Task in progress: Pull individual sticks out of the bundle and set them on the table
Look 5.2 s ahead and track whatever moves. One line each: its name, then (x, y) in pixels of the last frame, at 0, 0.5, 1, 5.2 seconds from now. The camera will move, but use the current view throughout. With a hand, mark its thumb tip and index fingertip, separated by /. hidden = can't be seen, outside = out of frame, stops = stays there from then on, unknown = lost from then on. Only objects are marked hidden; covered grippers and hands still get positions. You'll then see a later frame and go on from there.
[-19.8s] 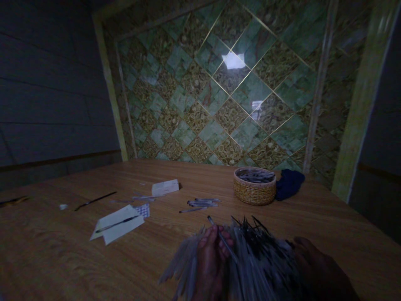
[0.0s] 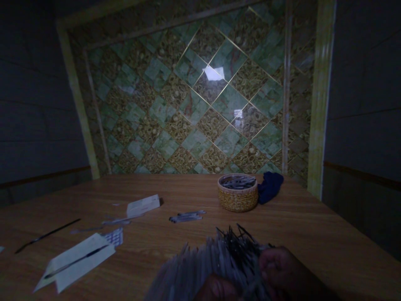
right hand: (264, 274)/(261, 271) (262, 246)/(260, 251) (260, 251)/(256, 259) (286, 238)/(281, 245)

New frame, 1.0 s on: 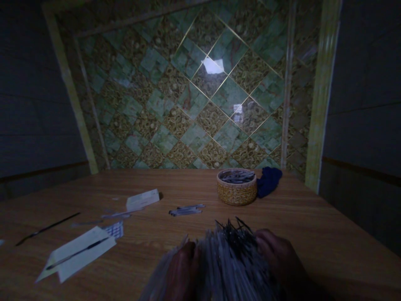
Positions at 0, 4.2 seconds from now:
left hand: (197, 248)/(200, 255) (185, 229)/(181, 228)
right hand: (259, 242)/(254, 249) (283, 230)/(278, 236)

